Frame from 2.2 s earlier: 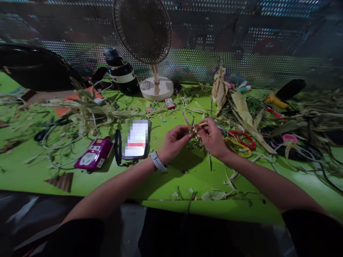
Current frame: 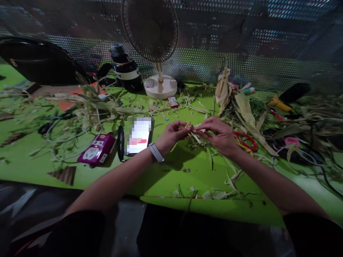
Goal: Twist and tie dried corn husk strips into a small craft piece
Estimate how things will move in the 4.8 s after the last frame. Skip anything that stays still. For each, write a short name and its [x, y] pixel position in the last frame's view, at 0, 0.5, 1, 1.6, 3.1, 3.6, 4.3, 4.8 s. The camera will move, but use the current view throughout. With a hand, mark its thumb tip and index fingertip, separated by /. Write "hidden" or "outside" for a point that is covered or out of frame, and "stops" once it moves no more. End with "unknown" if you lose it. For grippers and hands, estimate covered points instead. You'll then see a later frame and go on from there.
small corn husk strip craft piece: [190, 128] [192, 128] [195, 132] [196, 130] [194, 128] [196, 133] [188, 129] [191, 132]
left hand: [193, 129]/[188, 127] [196, 131]/[190, 128] [194, 135]/[194, 130] [193, 136]/[197, 131] [196, 131]/[199, 130] [196, 131]/[201, 137] [191, 122]/[191, 131] [196, 128]/[192, 134]
right hand: [198, 133]/[196, 130] [195, 131]/[196, 130] [196, 133]/[197, 132] [197, 135]/[197, 126] [193, 122]/[196, 124] [192, 121]/[193, 125] [196, 117]/[199, 130] [198, 115]/[201, 128]

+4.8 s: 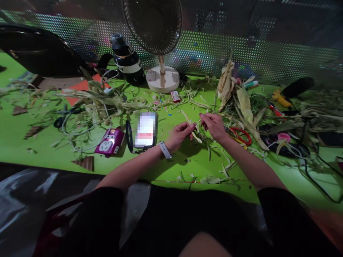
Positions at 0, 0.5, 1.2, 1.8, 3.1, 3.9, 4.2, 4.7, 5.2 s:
small corn husk strip craft piece: [192, 128] [190, 121] [188, 122] [188, 119] [194, 131] [191, 127] [194, 131] [188, 117] [188, 117]
left hand: [196, 126]/[193, 131] [192, 122]/[190, 121] [190, 120]/[191, 119] [189, 118]/[189, 118] [200, 133]/[198, 141] [193, 122]/[193, 128] [197, 127]/[193, 133] [190, 120]/[190, 117] [190, 120]/[192, 117]
right hand: [199, 114]/[201, 125] [194, 124]/[199, 132] [185, 134]/[189, 139] [198, 118]/[198, 130] [193, 124]/[190, 126] [194, 118]/[202, 127] [197, 114]/[203, 124] [192, 128]/[192, 130] [188, 128]/[190, 134]

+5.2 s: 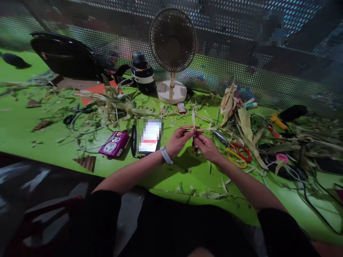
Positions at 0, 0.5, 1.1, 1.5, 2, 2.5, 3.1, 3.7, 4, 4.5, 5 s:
small corn husk strip craft piece: [194, 128] [193, 130] [196, 136] [196, 140] [198, 144] [198, 138] [193, 130] [191, 129] [191, 129] [191, 131] [196, 132]
left hand: [196, 131]/[197, 129] [196, 130]/[195, 128] [200, 136]/[197, 138] [201, 145]/[199, 146] [203, 148]/[199, 152] [199, 137]/[198, 141] [195, 130]/[195, 131] [192, 127]/[192, 128] [193, 128]/[191, 127] [196, 133]/[194, 130] [195, 136]/[198, 130]
right hand: [193, 139]/[194, 145] [197, 135]/[199, 146] [209, 127]/[210, 142] [202, 132]/[207, 143] [202, 133]/[206, 141] [202, 133]/[206, 141] [202, 130]/[202, 143] [197, 136]/[199, 142] [195, 138]/[195, 141] [196, 139]/[195, 137] [198, 135]/[198, 135]

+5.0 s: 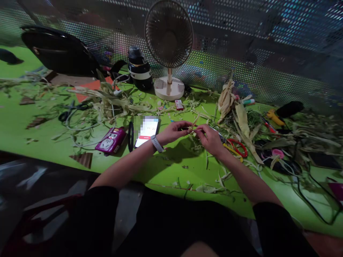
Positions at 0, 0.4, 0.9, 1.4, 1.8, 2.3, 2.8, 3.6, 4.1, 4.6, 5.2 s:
left hand: [192, 132]/[194, 127] [193, 131]/[195, 125] [193, 130]/[193, 123] [193, 130]/[192, 125] [192, 132]/[190, 128] [193, 131]/[194, 126] [194, 131]/[193, 127] [190, 126]/[187, 124] [193, 135]/[193, 132] [195, 131]/[195, 131] [195, 132]/[194, 129]

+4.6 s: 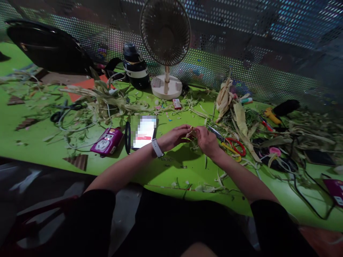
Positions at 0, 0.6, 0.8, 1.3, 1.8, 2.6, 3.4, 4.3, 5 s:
left hand: [193, 131]/[193, 131] [193, 132]/[192, 128] [193, 132]/[193, 129] [193, 133]/[192, 130] [192, 134]/[191, 133] [192, 130]/[188, 128] [191, 133]/[187, 131] [195, 139]/[192, 136] [195, 136]/[193, 138]
right hand: [195, 131]/[193, 130] [194, 129]/[196, 128] [192, 131]/[194, 129] [190, 136]/[190, 125] [191, 137]/[189, 134] [192, 131]/[192, 130] [192, 132]/[198, 121] [192, 131]/[196, 132] [193, 127]/[195, 130]

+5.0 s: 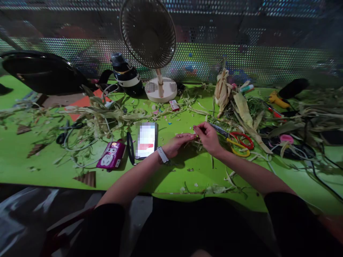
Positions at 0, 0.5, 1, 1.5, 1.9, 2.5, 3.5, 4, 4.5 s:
small corn husk strip craft piece: [195, 134] [193, 135] [193, 139] [194, 152] [197, 149] [192, 137] [190, 131] [185, 127] [188, 129]
left hand: [196, 138]/[195, 138] [196, 138]/[195, 134] [197, 142]/[195, 141] [197, 153]/[194, 152] [202, 149]/[200, 153] [199, 137]/[199, 142] [193, 130]/[193, 134] [186, 123]/[191, 126] [189, 128]/[195, 127]
right hand: [193, 128]/[196, 131] [195, 126]/[198, 129] [193, 129]/[196, 131] [188, 142]/[192, 142] [193, 137]/[195, 139] [194, 129]/[201, 139] [192, 134]/[195, 139] [198, 124]/[202, 134] [185, 136]/[189, 141]

